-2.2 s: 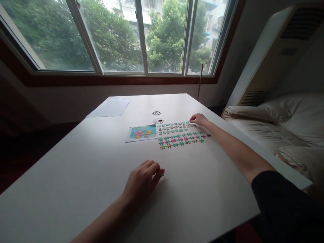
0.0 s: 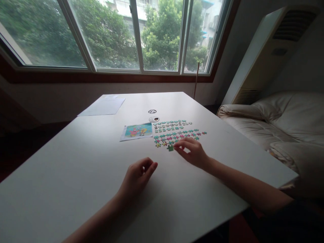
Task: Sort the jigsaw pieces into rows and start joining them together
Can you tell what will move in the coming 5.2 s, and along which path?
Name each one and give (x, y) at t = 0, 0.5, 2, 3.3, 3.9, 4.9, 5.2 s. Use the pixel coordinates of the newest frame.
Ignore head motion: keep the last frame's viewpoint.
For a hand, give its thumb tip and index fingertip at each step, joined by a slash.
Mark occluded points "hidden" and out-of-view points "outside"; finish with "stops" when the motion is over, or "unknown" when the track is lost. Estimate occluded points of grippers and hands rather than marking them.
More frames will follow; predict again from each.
cartoon reference picture: (137, 132) (137, 132) (137, 132) (135, 130) (122, 157) (128, 159) (127, 159)
green jigsaw piece: (171, 147) (181, 135) (189, 127) (185, 127) stops
left hand: (157, 164)/(151, 174) (156, 166)/(150, 175) (156, 165)/(150, 175) (140, 144)/(138, 139) (133, 184)/(127, 170) (109, 166)/(114, 151) (107, 164)/(111, 152)
right hand: (177, 149)/(175, 148) (186, 136)/(184, 135) (189, 127)/(188, 127) (184, 147)/(183, 149) (157, 183)/(150, 167) (152, 187)/(145, 167) (152, 186)/(145, 167)

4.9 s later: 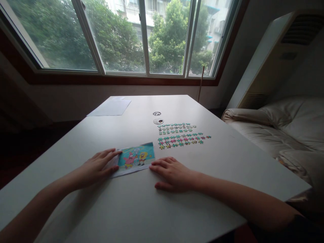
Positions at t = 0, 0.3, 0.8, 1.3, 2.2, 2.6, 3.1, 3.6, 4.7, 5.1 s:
teal jigsaw piece: (168, 133) (168, 133) (168, 133) (168, 133) (168, 133) (167, 133) (162, 167) (165, 171) stops
left hand: (115, 165)/(120, 152) (114, 164)/(118, 152) (116, 169)/(118, 157) (114, 169)/(119, 156) (117, 167)/(120, 155) (116, 166)/(120, 155) (132, 169)/(136, 163) (156, 179)/(162, 178) (157, 176)/(166, 171) (155, 173)/(160, 167)

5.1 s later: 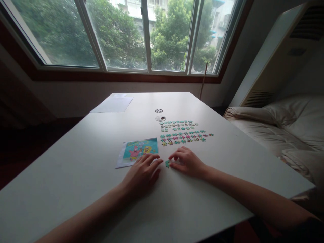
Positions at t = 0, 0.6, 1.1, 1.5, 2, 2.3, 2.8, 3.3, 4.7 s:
left hand: (158, 168)/(163, 162) (145, 160)/(137, 149) (145, 160)/(138, 149) (145, 160)/(139, 149) (152, 166)/(151, 153) (159, 176)/(163, 164) stops
right hand: (171, 165)/(170, 161) (177, 160)/(174, 159) (178, 160)/(175, 159) (178, 160)/(175, 159) (178, 159)/(175, 159) (176, 164)/(171, 163) (175, 168)/(170, 166) (176, 159)/(172, 158) (166, 127)/(164, 126)

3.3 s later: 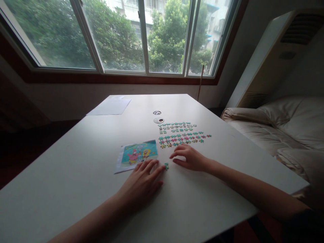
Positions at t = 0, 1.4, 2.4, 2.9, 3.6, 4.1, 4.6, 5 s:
pale green jigsaw piece: (165, 128) (163, 127) (186, 172) (187, 172) (205, 169) (189, 172) stops
right hand: (175, 161)/(171, 160) (165, 129)/(162, 128) (188, 165)/(188, 165) (190, 176)/(186, 173) (209, 174)/(206, 169) (192, 177)/(192, 171) stops

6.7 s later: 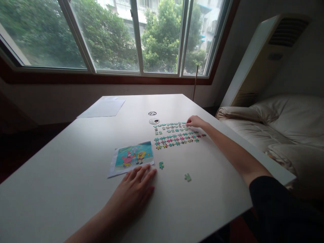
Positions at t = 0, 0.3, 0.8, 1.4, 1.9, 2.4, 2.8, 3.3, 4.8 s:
pale green jigsaw piece: (187, 125) (187, 126) (186, 122) (164, 189) stops
teal jigsaw piece: (168, 124) (168, 124) (168, 124) (168, 124) (168, 124) (168, 124) (167, 125) (167, 124) (185, 157)
left hand: (149, 186)/(155, 171) (150, 185)/(156, 171) (149, 185)/(156, 171) (150, 185)/(156, 171) (150, 185)/(156, 172) (149, 186)/(155, 172) (148, 185)/(155, 171) (148, 186)/(154, 171) (155, 174)/(160, 167)
right hand: (187, 126)/(188, 125) (186, 127)/(187, 126) (184, 124)/(184, 121) (166, 196)/(163, 190) (165, 185)/(164, 182) (172, 124)/(172, 124) (168, 126)/(167, 124) (167, 126)/(166, 123) (185, 153)/(186, 154)

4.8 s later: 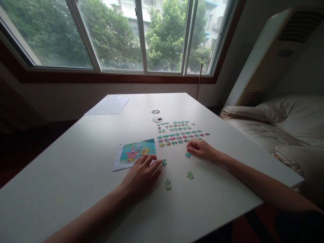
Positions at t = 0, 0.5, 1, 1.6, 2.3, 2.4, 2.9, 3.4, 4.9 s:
pale green jigsaw piece: (190, 175) (190, 175) (190, 175) (196, 174) stops
left hand: (158, 170)/(163, 163) (158, 169)/(163, 159) (158, 168)/(163, 159) (163, 199)/(174, 193) (162, 197)/(172, 192) (162, 197)/(171, 192) (162, 176)/(165, 160) (163, 179)/(166, 161) (161, 175)/(163, 163)
right hand: (187, 151)/(189, 152) (189, 156)/(185, 151) (190, 155)/(187, 151) (200, 183)/(194, 173) (203, 182)/(200, 174) (202, 179)/(199, 172) (191, 156)/(187, 151) stops

